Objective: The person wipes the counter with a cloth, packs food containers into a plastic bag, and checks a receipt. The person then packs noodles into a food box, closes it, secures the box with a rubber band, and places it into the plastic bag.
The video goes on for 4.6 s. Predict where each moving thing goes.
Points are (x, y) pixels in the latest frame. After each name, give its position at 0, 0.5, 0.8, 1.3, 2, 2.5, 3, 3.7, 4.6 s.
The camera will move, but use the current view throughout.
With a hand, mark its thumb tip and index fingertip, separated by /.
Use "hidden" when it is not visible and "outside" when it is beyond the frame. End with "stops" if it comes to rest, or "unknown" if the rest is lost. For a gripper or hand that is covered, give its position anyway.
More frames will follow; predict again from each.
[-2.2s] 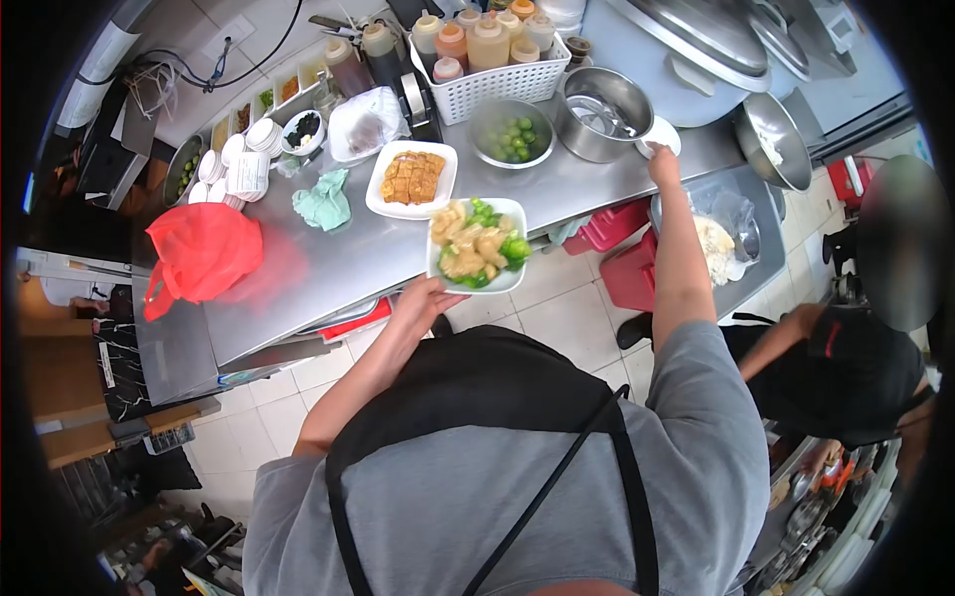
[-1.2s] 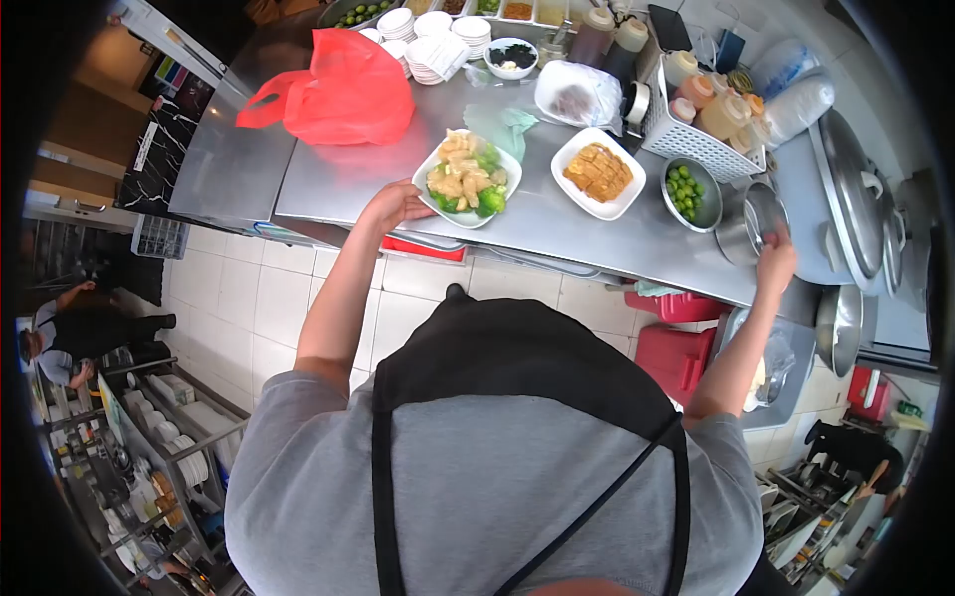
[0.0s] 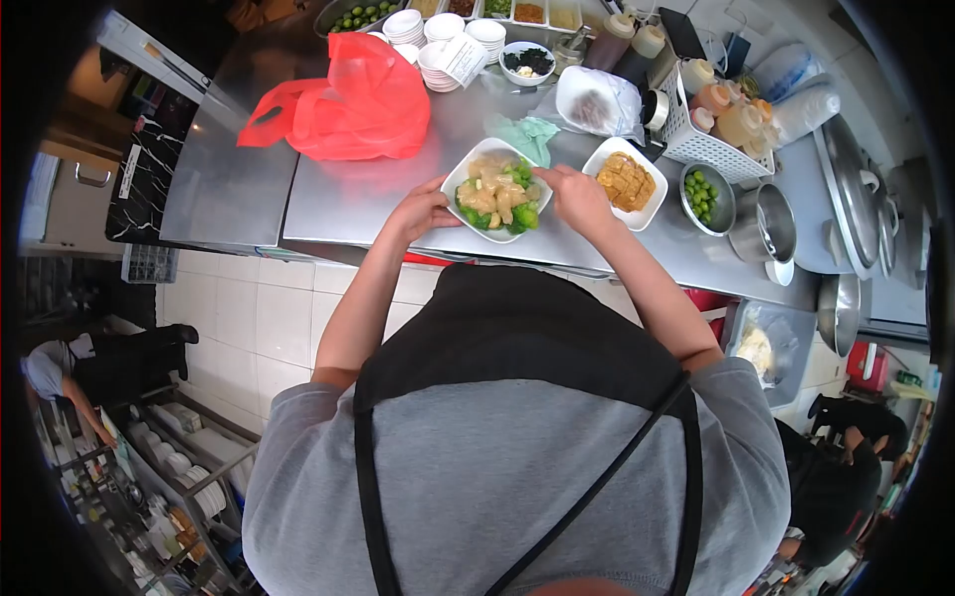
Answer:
white bowl of broccoli and fish: (495, 191) (496, 190) (496, 190) (496, 188) (503, 179) (503, 179) (502, 179) (505, 180) (474, 196)
metal spoon: (528, 168) (524, 173) (522, 170) (533, 176) (570, 181) (550, 202) (552, 181) (765, 221) hidden
left hand: (447, 201)/(458, 178) (447, 203)/(459, 179) (448, 203)/(459, 179) (452, 209)/(455, 186) (493, 221)/(487, 201) (493, 221)/(488, 199) (492, 224)/(489, 203) (492, 223)/(491, 203) (432, 168)/(443, 160)
right hand: (561, 190)/(537, 173) (553, 196)/(530, 176) (556, 191)/(532, 173) (566, 208)/(549, 182) (593, 232)/(583, 205) (564, 232)/(557, 210) (575, 225)/(566, 201) (775, 233)/(778, 229) (518, 99)/(520, 98)

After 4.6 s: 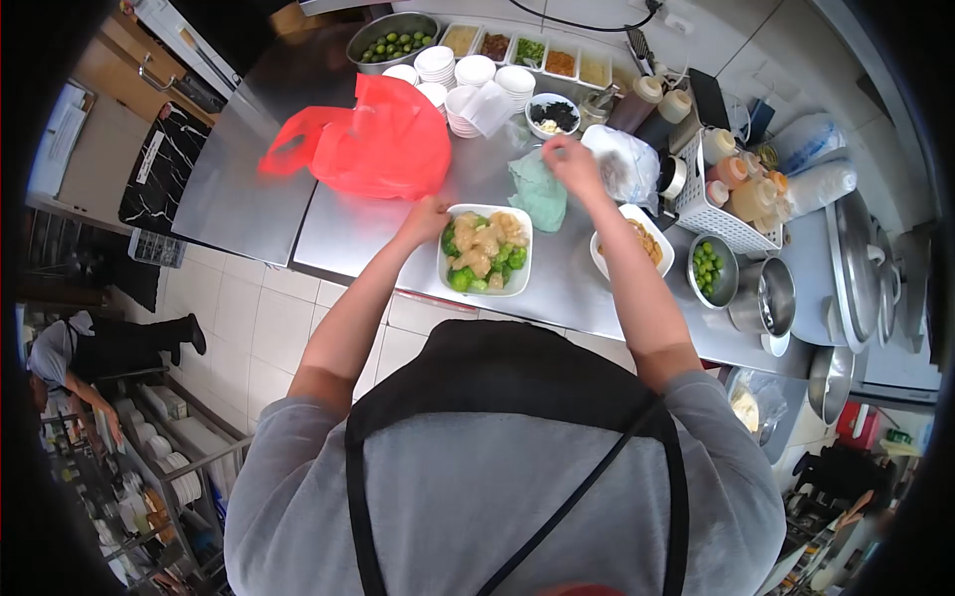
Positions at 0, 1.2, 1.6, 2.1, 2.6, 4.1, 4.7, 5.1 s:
white bowl of broccoli and fish: (485, 249) (487, 247) (486, 248) (486, 248) (487, 247) (479, 228) (484, 216) (513, 196)
green cloth: (537, 189) (537, 189) (537, 189) (537, 189) (537, 189) (537, 189) (555, 269) (575, 213)
left hand: (447, 217)/(458, 209) (450, 212)/(459, 203) (450, 213)/(457, 203) (447, 215)/(455, 204) (444, 215)/(453, 205) (450, 261)/(455, 241) (452, 253)/(461, 241) (467, 236)/(477, 222)
right hand: (540, 159)/(541, 157) (525, 207)/(521, 207) (525, 214)/(521, 212) (548, 220)/(545, 217) (531, 242)/(541, 241) (524, 223)/(523, 216) (548, 258)/(549, 244) (573, 187)/(570, 180)

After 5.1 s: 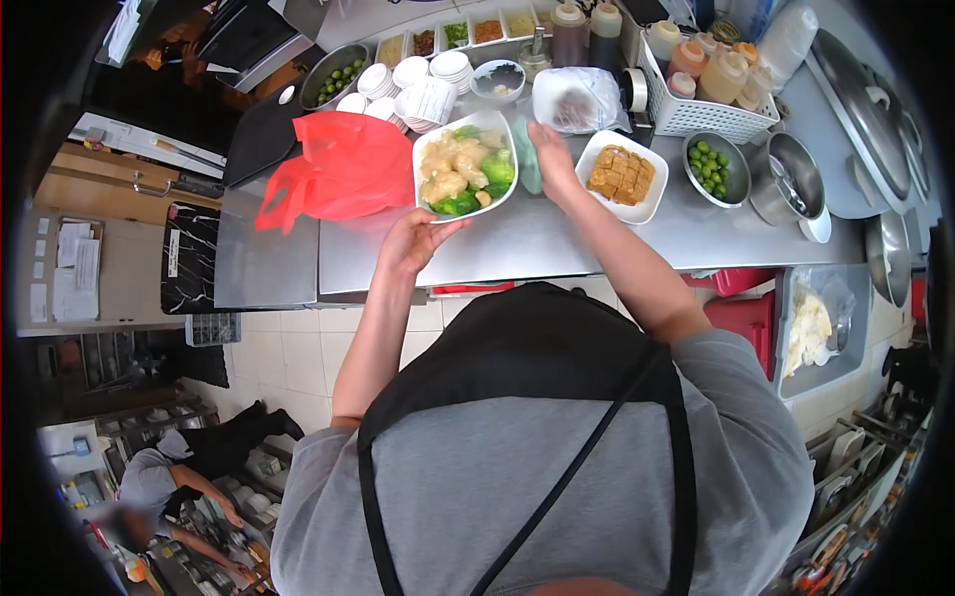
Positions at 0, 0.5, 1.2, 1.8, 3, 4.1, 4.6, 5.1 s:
white bowl of broccoli and fish: (466, 165) (466, 153) (471, 183) (473, 185) (489, 200) (282, 226) stops
green cloth: (527, 156) (497, 213) (527, 181) (523, 234) hidden (424, 162) (544, 235) (724, 256)
left hand: (434, 217)/(446, 201) (451, 194)/(455, 180) (427, 210)/(434, 202) (436, 214)/(445, 201) (456, 247)/(461, 219) (285, 259)/(291, 253) (438, 225)/(448, 228) (584, 183)/(591, 171)
right hand: (526, 135)/(526, 131) (510, 182)/(501, 179) (517, 151)/(519, 144) (523, 206)/(528, 209) (498, 174)/(476, 178) (447, 193)/(448, 170) (558, 260)/(556, 238) (720, 254)/(725, 241)

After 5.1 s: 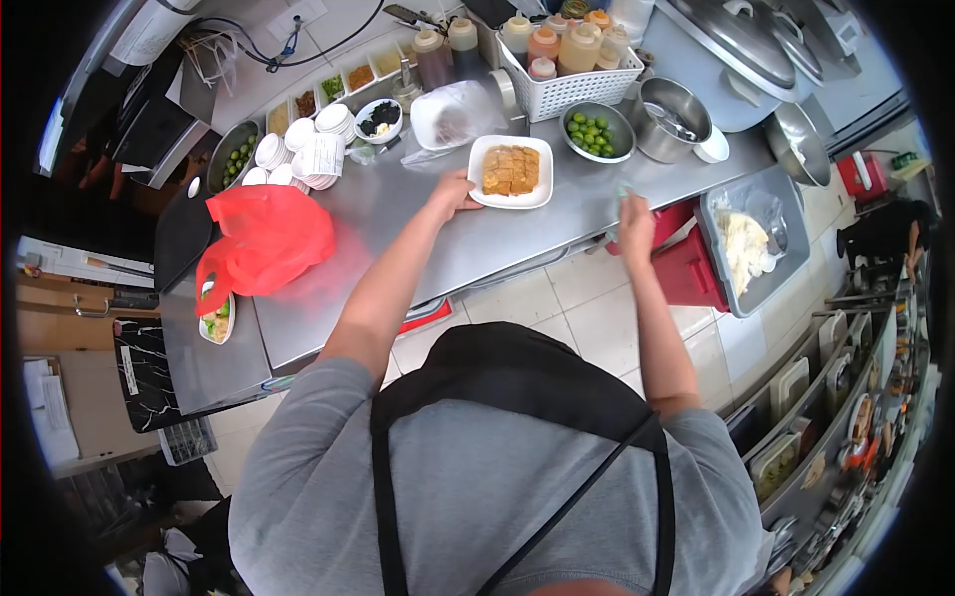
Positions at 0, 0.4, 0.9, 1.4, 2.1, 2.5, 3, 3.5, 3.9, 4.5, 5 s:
white bowl of fried tofu: (510, 171) (512, 177) (524, 216) (370, 279) (242, 338) (224, 312) stops
green cloth: (622, 201) (509, 213) (559, 176) (456, 288) (402, 231) (350, 270) (429, 219) stops
paper receipt: (144, 35) (144, 35) (144, 35) (144, 35) (144, 35) (144, 35) (144, 35) (169, 46) (162, 74) (165, 97) (352, 279)
left hand: (477, 187)/(482, 174) (492, 208)/(495, 198) (485, 241)/(495, 228) (363, 322)/(370, 301) (249, 365)/(254, 356) (230, 343)/(230, 335) (176, 330)/(168, 323) (272, 289)/(271, 275) (285, 292)/(287, 281) (267, 286)/(268, 275) (369, 301)/(342, 268)
right hand: (622, 203)/(623, 191) (509, 224)/(510, 216) (567, 192)/(544, 186) (429, 263)/(412, 271) (381, 261)/(381, 234) (346, 290)/(333, 277) (360, 215)/(355, 195) (195, 57)/(189, 48) (196, 75)/(177, 62) (204, 108)/(187, 88) (391, 281)/(374, 270)

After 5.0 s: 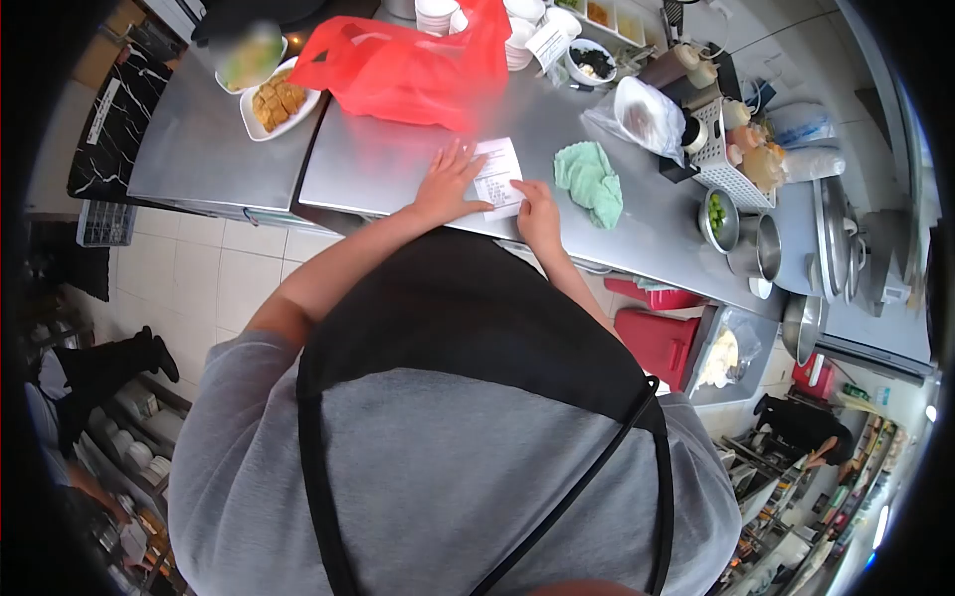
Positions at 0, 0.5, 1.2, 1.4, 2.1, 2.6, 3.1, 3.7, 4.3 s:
paper receipt: (495, 177) (497, 176) (497, 177) (497, 177) (497, 178) (598, 73) hidden hidden hidden
right hand: (525, 207)/(516, 185) (525, 212)/(518, 194) (516, 207)/(504, 192) (528, 206)/(515, 190) (526, 195)/(526, 179) (625, 89)/(609, 60) unknown

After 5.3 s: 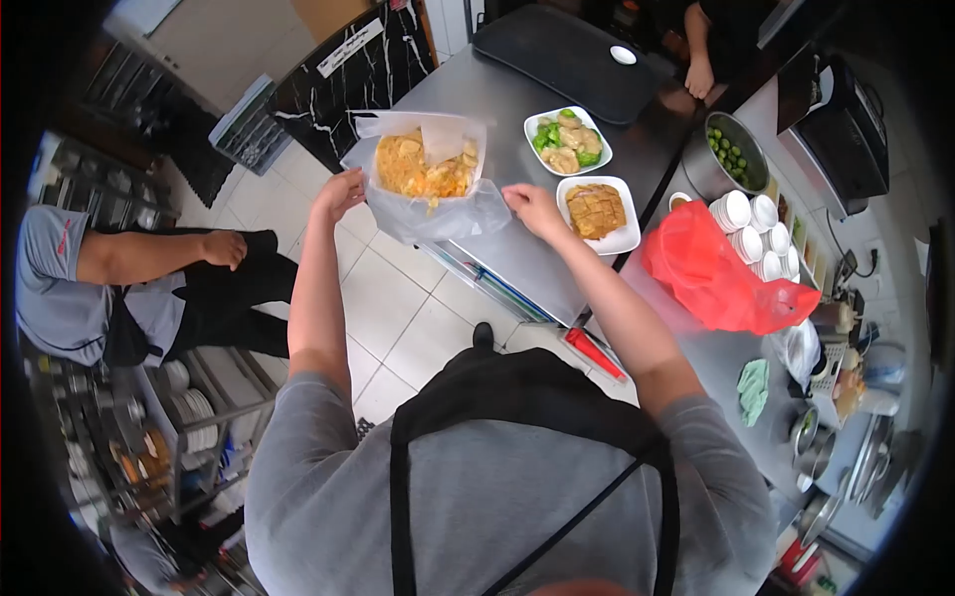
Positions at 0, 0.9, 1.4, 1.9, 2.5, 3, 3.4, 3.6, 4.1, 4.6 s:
white lined food box of noodles: (427, 167) (447, 188) (627, 347) (715, 395) (733, 368) stops
brownish serving utensil: hidden hidden hidden hidden hidden hidden hidden hidden (778, 395) (613, 253)
left hand: (361, 174)/(360, 171) (384, 187)/(400, 170) (569, 320)/(587, 298) (689, 376)/(705, 369) (707, 365)/(707, 356) (549, 351)/(536, 345) (525, 363)/(514, 358) (527, 390)/(519, 387) (475, 392)/(468, 391) (450, 398)/(446, 397)
right hand: (506, 198)/(504, 195) (513, 199)/(508, 183) (683, 382)/(689, 350) (729, 436)/(737, 415) (752, 440)/(750, 430) (714, 451)/(716, 443) (735, 443)/(733, 434) (725, 448)/(722, 446) (780, 414)/(787, 407) (613, 269)/(618, 263)

